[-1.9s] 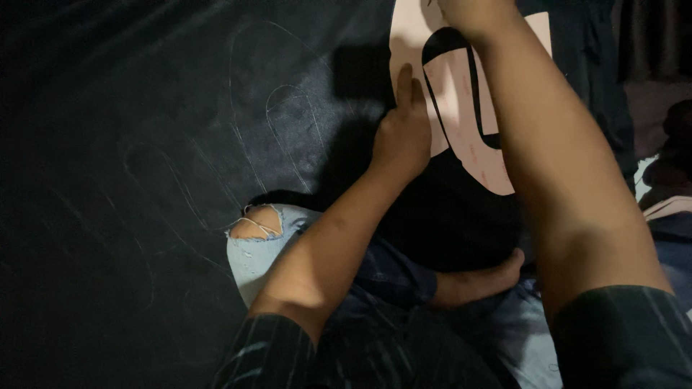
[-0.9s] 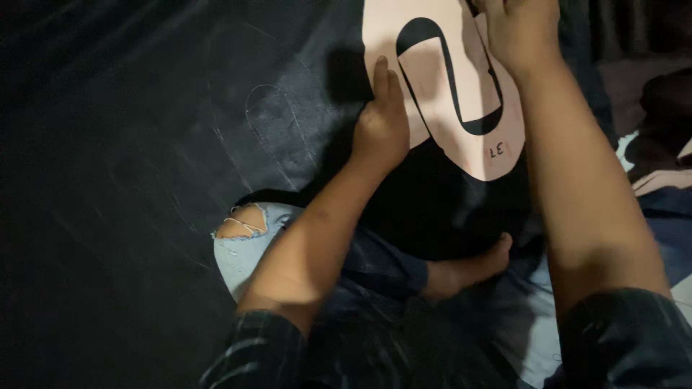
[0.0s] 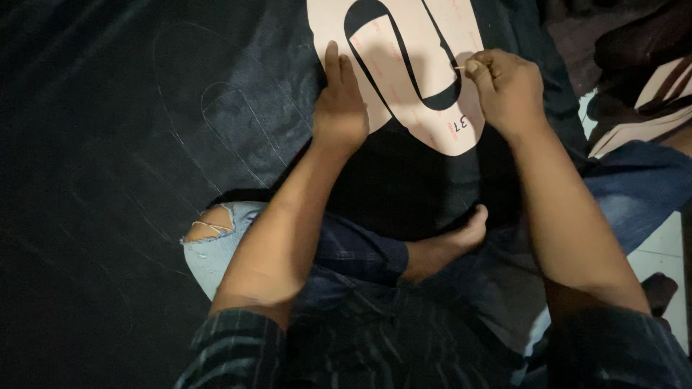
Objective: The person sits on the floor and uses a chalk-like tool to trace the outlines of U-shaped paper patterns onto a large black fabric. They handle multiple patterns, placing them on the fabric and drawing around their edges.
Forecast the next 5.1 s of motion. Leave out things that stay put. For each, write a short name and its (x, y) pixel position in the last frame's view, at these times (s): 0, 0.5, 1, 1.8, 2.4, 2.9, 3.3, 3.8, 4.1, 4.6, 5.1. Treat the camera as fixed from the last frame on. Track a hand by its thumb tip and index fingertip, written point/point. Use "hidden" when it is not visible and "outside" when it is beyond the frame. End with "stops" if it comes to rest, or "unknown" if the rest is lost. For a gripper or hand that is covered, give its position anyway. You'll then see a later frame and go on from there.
thin yellowish marking tool: (461, 68) (465, 76) (445, 91) (432, 98) (435, 96) (427, 96) (420, 75) (416, 58) (411, 41) (381, 30) (349, 18)
left hand: (360, 103)/(338, 56) (360, 102)/(338, 53) (355, 100)/(337, 53) (351, 101)/(338, 53) (352, 100)/(337, 53) (349, 100)/(338, 54) (346, 104)/(339, 54) (352, 105)/(340, 56) (353, 105)/(341, 56) (350, 100)/(343, 63) (354, 105)/(342, 63)
right hand: (470, 60)/(470, 62) (479, 71)/(479, 71) (456, 85)/(455, 85) (445, 96)/(442, 96) (450, 92)/(448, 93) (440, 89)/(440, 89) (433, 71)/(434, 72) (432, 49)/(429, 50) (425, 28)/(424, 26) outside/(380, 2) (356, 9)/(365, 25)

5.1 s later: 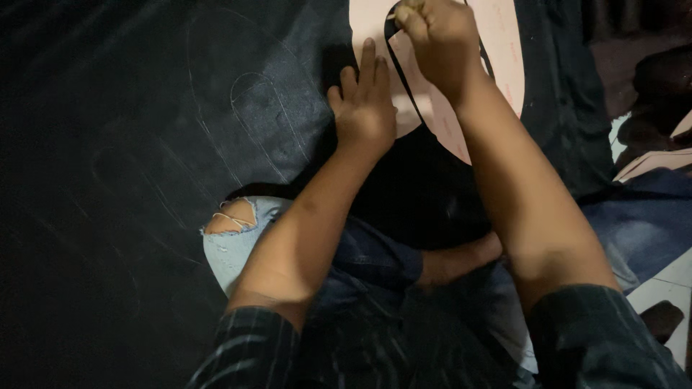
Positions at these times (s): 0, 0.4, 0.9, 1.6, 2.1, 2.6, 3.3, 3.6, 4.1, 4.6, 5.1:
pink U-shaped paper pattern marked 37: (453, 137) (453, 137) (453, 137) (453, 137) (453, 137) (453, 137) (453, 137) (453, 137) (453, 137) (455, 132) (565, 138)
pink U-shaped paper pattern marked 38: (371, 11) (371, 11) (371, 11) (371, 11) (371, 11) (371, 11) (371, 11) (371, 11) (371, 11) outside outside
thin yellowish marking tool: (393, 16) (410, 65) (428, 118) (430, 122) (401, 139) (395, 141) (397, 139) (394, 142) (471, 149) (543, 155) (610, 161)
left hand: (382, 105)/(377, 61) (390, 113)/(378, 56) (393, 112)/(376, 54) (392, 110)/(378, 55) (391, 112)/(377, 57) (392, 111)/(377, 56) (392, 109)/(377, 54) (392, 109)/(376, 54) (390, 112)/(374, 56) (405, 108)/(362, 56) (394, 104)/(348, 55)
right hand: (401, 8)/(408, 25) (407, 42)/(403, 48) (437, 112)/(437, 107) (440, 124)/(438, 120) (411, 142)/(413, 140) (406, 145)/(404, 139) (407, 145)/(408, 141) (401, 149)/(401, 141) (418, 136)/(418, 134) (469, 104)/(514, 91) (593, 138)/(597, 141)

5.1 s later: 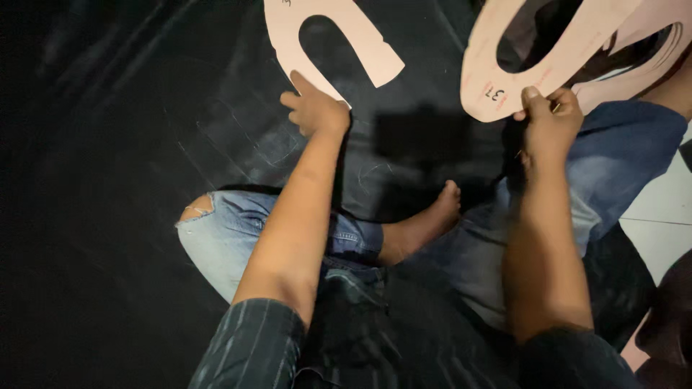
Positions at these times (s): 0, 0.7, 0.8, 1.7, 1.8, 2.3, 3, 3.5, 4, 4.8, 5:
pink U-shaped paper pattern marked 38: (303, 6) (191, 112) (330, 154) (402, 114) stops
left hand: (340, 104)/(290, 73) (266, 115)/(260, 113) (284, 120)/(276, 121) (353, 125)/(334, 89) (352, 126)/(334, 89) (350, 125)/(335, 85) (343, 124)/(333, 87) stops
right hand: (530, 89)/(536, 92) (442, 110)/(421, 117) (432, 112)/(396, 135) (427, 97)/(435, 88) (427, 96)/(436, 88) (427, 92)/(435, 85) (427, 97)/(437, 89) (429, 96)/(437, 88) (429, 95)/(437, 86) stops

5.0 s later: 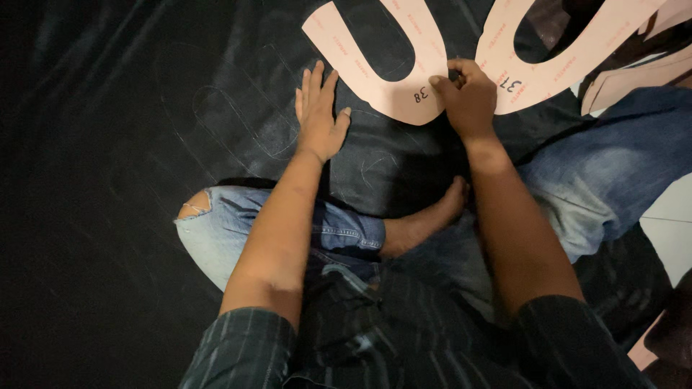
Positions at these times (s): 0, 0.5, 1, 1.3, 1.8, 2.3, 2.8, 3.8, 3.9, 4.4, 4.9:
left hand: (346, 113)/(334, 71) (346, 115)/(334, 70) (347, 113)/(335, 70) (347, 113)/(334, 70) (347, 113)/(334, 69) (347, 115)/(336, 71) (347, 113)/(335, 71) (350, 114)/(335, 71) (352, 115)/(335, 71) (355, 113)/(334, 71) (375, 107)/(346, 71)

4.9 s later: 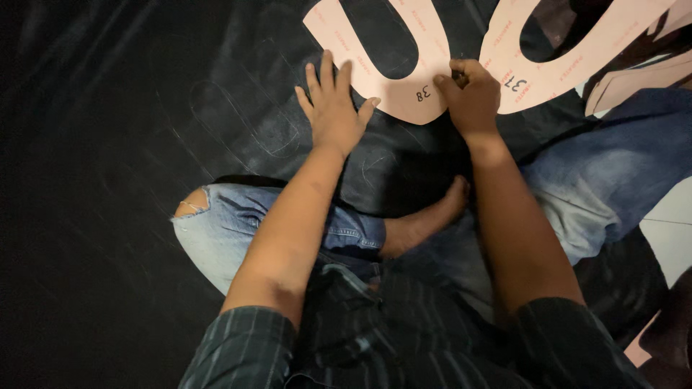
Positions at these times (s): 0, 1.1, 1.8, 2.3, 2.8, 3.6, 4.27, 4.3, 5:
pink U-shaped paper pattern marked 38: (410, 99) (438, 59) (414, 101) stops
thin yellowish marking tool: hidden hidden hidden hidden (318, 4) outside (393, 73) (398, 75) (429, 56)
left hand: (376, 103)/(346, 67) (412, 128)/(410, 123) (407, 110)/(405, 103) (392, 92)/(394, 88) (380, 83)/(373, 61) (381, 87)/(379, 72) (383, 97)/(377, 76) (384, 98)/(377, 76) (397, 111)/(409, 88)
right hand: (438, 79)/(453, 65) (365, 82)/(366, 80) (362, 75)/(361, 68) (329, 21)/(334, 19) outside/(323, 4) outside (400, 60)/(399, 62) (404, 66)/(403, 68) (435, 47)/(440, 47)

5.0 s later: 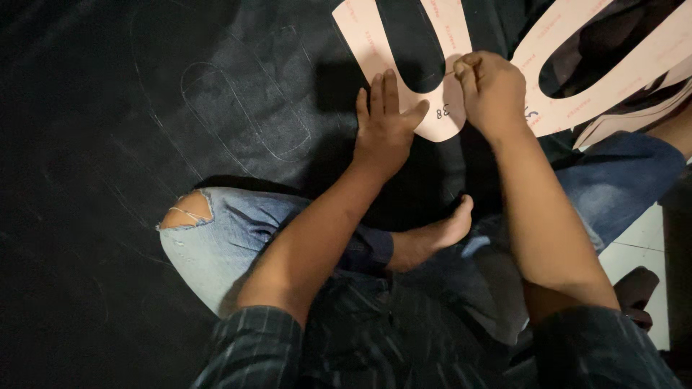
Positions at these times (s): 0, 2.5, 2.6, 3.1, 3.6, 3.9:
thin yellowish marking tool: (450, 73) hidden hidden hidden hidden (470, 15)

